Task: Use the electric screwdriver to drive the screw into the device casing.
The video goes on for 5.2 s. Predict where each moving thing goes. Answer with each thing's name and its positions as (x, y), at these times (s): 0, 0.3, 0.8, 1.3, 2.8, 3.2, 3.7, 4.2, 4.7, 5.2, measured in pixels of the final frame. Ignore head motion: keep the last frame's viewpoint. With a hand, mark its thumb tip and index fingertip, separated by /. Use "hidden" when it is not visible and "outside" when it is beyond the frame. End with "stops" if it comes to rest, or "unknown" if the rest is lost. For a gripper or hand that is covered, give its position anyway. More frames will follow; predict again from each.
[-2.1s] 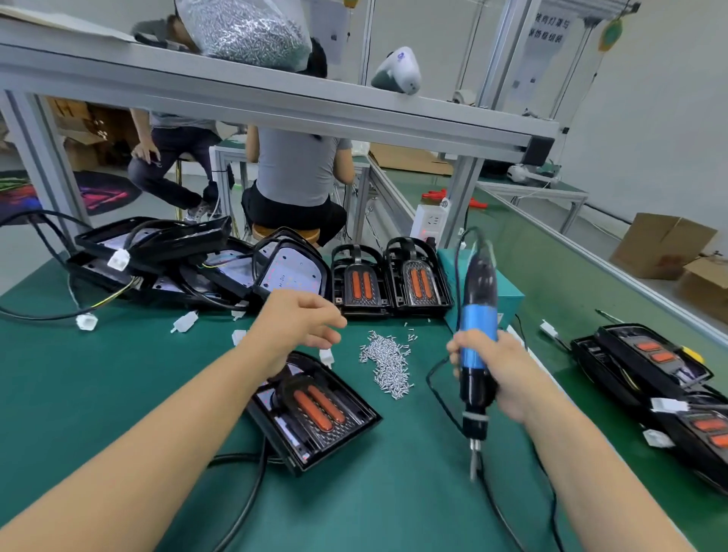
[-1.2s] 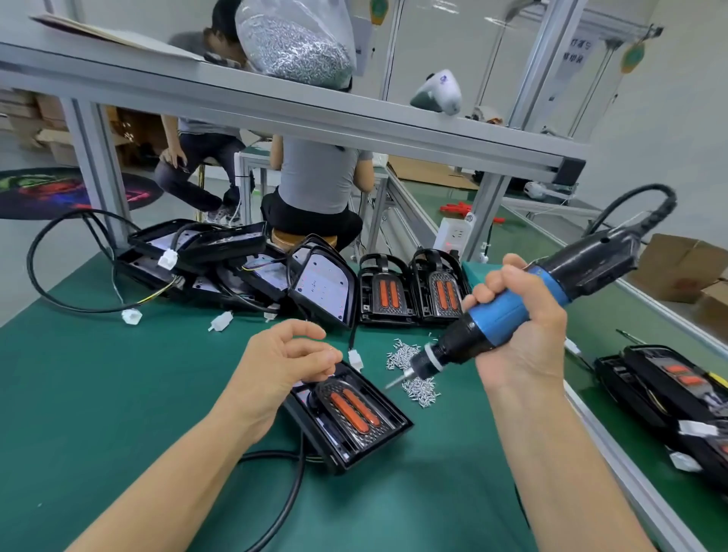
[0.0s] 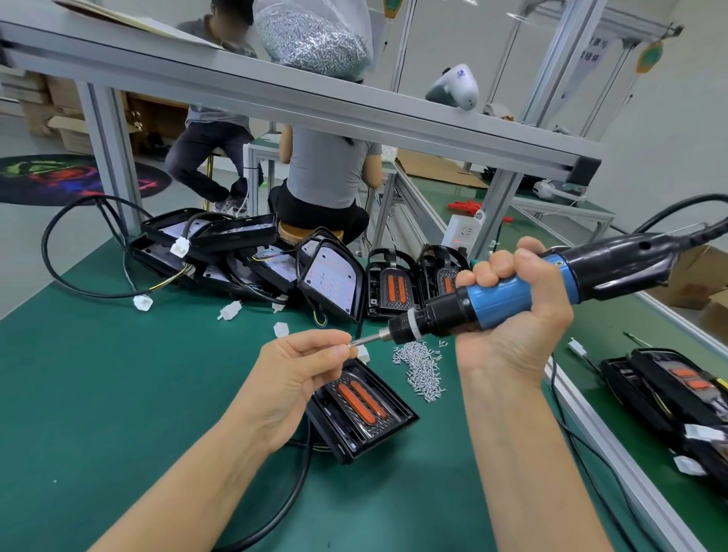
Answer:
blue and black electric screwdriver: (514, 294) (512, 295) (508, 304) (512, 317) (463, 301) (446, 307) (443, 306) (434, 303) (446, 305) (539, 334)
black device casing with orange strips and cable: (356, 407) (356, 407) (356, 407) (356, 407) (349, 408) (346, 407) (346, 409) (348, 410) (339, 403) (309, 392)
small silver screw: (351, 344) (352, 346) (351, 343) (368, 355) (339, 363) (335, 363) (332, 367) hidden hidden hidden
left hand: (347, 356)/(354, 342) (346, 357)/(354, 344) (347, 351)/(349, 338) (292, 317)/(275, 323) (337, 365)/(317, 344) (332, 367)/(311, 346) (328, 365)/(306, 350) (335, 365)/(315, 347) (322, 363)/(304, 354) (264, 385)/(229, 358)
right hand: (500, 257)/(518, 248) (500, 258)/(516, 249) (498, 269)/(512, 259) (501, 283)/(519, 271) (433, 282)/(450, 267) (409, 290)/(431, 269) (402, 292)/(431, 284) (383, 305)/(405, 296) (404, 286)/(428, 280) (551, 306)/(548, 304)

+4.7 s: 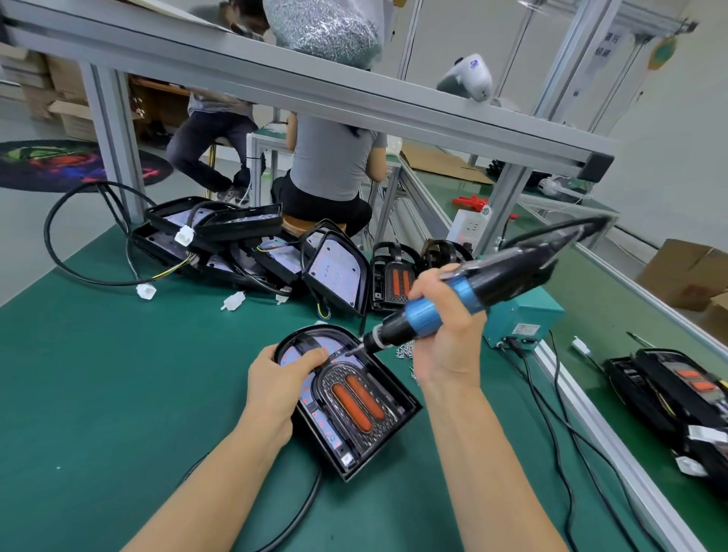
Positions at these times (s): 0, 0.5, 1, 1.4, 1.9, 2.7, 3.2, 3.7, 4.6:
blue and black electric screwdriver: (455, 299) (548, 330) (581, 350) (576, 352) (618, 373) (589, 367) (601, 367) (619, 352) (569, 327)
black device casing with orange strips and cable: (345, 395) (311, 383) (341, 383) stops
small silver screw: hidden hidden hidden hidden hidden hidden hidden (397, 337) (373, 352)
left hand: (326, 355)/(308, 345) (267, 375)/(232, 347) (395, 381)/(400, 336) (506, 387)/(500, 348) (412, 322)/(419, 317) (389, 342)/(400, 345) (408, 336)/(414, 344) (398, 347)/(399, 337) (369, 357)/(374, 364)
right hand: (413, 279)/(438, 273) (562, 302)/(558, 300) (577, 310)/(589, 305) (555, 319)/(568, 306) (592, 335)/(621, 320) (560, 329)/(587, 317) (577, 329)/(603, 316) (607, 310)/(633, 294) (559, 283)/(582, 262)

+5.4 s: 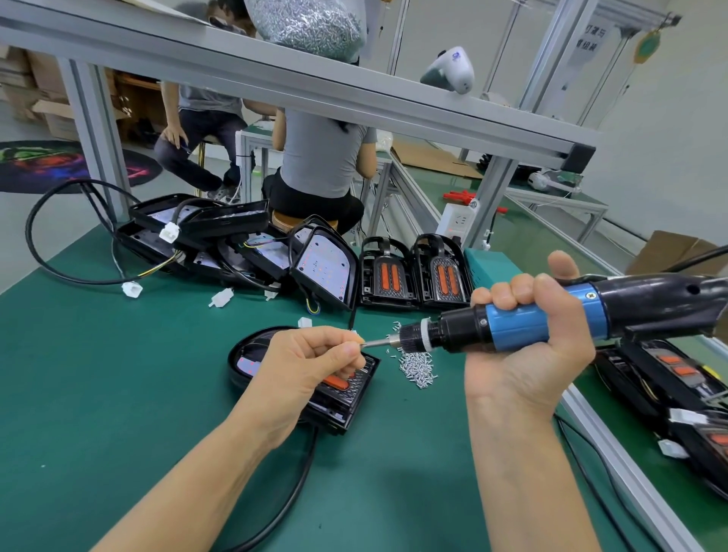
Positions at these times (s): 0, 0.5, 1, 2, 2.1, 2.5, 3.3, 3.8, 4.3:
blue and black electric screwdriver: (539, 319) (531, 323) (500, 317) (487, 321) (486, 320) (470, 318) (465, 319) (462, 319) (447, 314)
small silver screw: (361, 345) (363, 345) (369, 355) (371, 368) (370, 368) (369, 368) (369, 371) hidden hidden
left hand: (357, 350)/(364, 348) (331, 328)/(329, 308) (307, 360)/(257, 315) (314, 367)/(274, 307) (314, 366)/(274, 306) (317, 366)/(276, 308) (318, 366)/(277, 308) (317, 364)/(278, 309) (325, 357)/(291, 298)
right hand: (519, 282)/(544, 258) (513, 288)/(537, 267) (476, 288)/(501, 266) (455, 303)/(478, 277) (448, 301)/(475, 274) (437, 301)/(467, 278) (436, 298)/(467, 280) (429, 300)/(454, 290) (399, 308)/(413, 303)

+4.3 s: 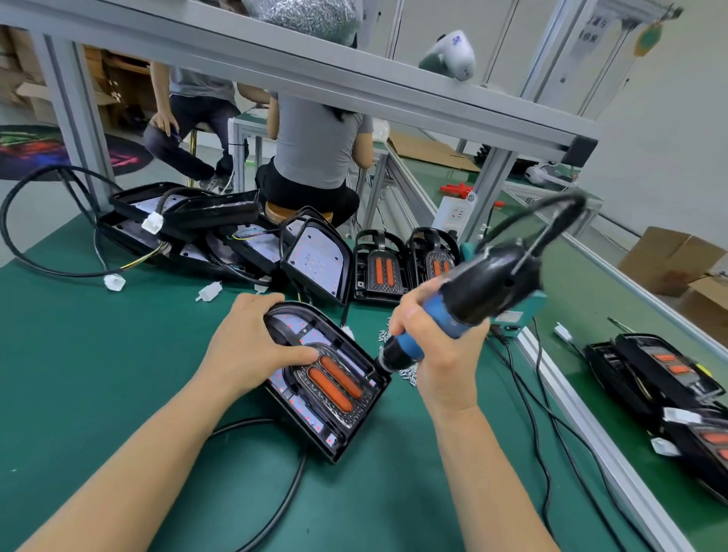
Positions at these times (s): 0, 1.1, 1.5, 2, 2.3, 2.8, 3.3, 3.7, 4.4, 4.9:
blue and black electric screwdriver: (446, 313) (576, 349) (588, 364) (587, 368) (592, 368) (590, 369) (468, 306) (448, 306) (445, 300) (433, 287)
black device casing with orange strips and cable: (321, 378) (302, 372) stops
left hand: (318, 353)/(284, 292) (381, 328)/(398, 332) (379, 339)/(387, 344) (375, 340)/(384, 342) (375, 343)/(387, 345) (384, 321)/(395, 318) (272, 324)/(267, 316) (253, 333)/(249, 320) (260, 336)/(264, 326) (266, 345)/(278, 341)
right hand: (396, 305)/(411, 301) (596, 304)/(589, 290) (606, 315)/(599, 310) (593, 313)/(596, 319) (602, 312)/(605, 318) (606, 317)/(608, 309) (472, 260)/(484, 247) (442, 257)/(460, 247) (440, 252)/(463, 241) (423, 236)/(451, 233)

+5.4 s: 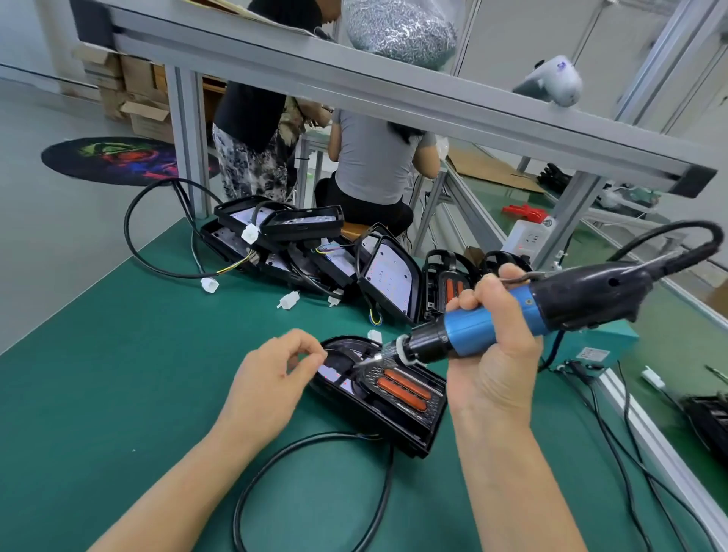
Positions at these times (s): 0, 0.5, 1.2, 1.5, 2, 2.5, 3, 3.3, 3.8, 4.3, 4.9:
blue and black electric screwdriver: (500, 320) (427, 318) (473, 327) (648, 382) outside outside outside outside (701, 410) (666, 402) (606, 416)
small silver screw: (355, 366) (332, 386) hidden hidden hidden hidden hidden hidden hidden hidden hidden
small silver screw: hidden hidden hidden hidden hidden hidden hidden (441, 394) (428, 399) (436, 418) hidden
left hand: (320, 357)/(324, 361) (322, 375)/(330, 380) (314, 374)/(322, 380) (398, 350)/(406, 357) (452, 364)/(460, 371) (450, 362)/(463, 371) (454, 389)/(462, 391) (437, 398)/(444, 404) (429, 406)/(429, 408) (394, 391)/(399, 406) (390, 404)/(396, 408)
right hand: (470, 278)/(501, 271) (396, 299)/(418, 284) (444, 295)/(473, 278) (615, 332)/(650, 328) (700, 375)/outside (697, 373)/outside outside (684, 339)/(709, 333) (654, 327)/(675, 318) (580, 331)/(603, 319) (495, 345)/(526, 347)

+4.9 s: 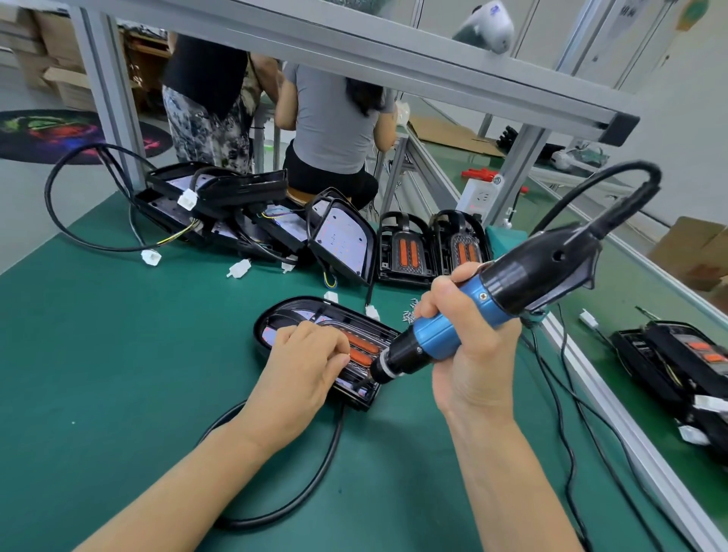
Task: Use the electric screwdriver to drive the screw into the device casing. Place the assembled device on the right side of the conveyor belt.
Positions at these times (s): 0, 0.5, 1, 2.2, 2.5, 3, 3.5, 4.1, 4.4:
blue and black electric screwdriver: (472, 313) (521, 308) (554, 347) (542, 362) stops
black device casing with orange strips and cable: (337, 345) (337, 345) (337, 345) (335, 342) (360, 339) (408, 255) (418, 224) (417, 239) (418, 232)
left hand: (340, 358)/(345, 361) (339, 359)/(341, 367) (332, 328)/(327, 350) (238, 386)/(246, 375) (272, 390)/(276, 380) (367, 338)/(372, 335) (342, 334)/(360, 330) (254, 303)/(279, 303) (296, 307)/(301, 291)
right hand: (422, 286)/(449, 283) (476, 270)/(506, 245) (502, 316)/(528, 306) (347, 350)/(354, 338) (378, 339)/(373, 343) (424, 284)/(410, 281) (429, 257)/(415, 259) (433, 268)/(416, 268) (436, 261)/(417, 262)

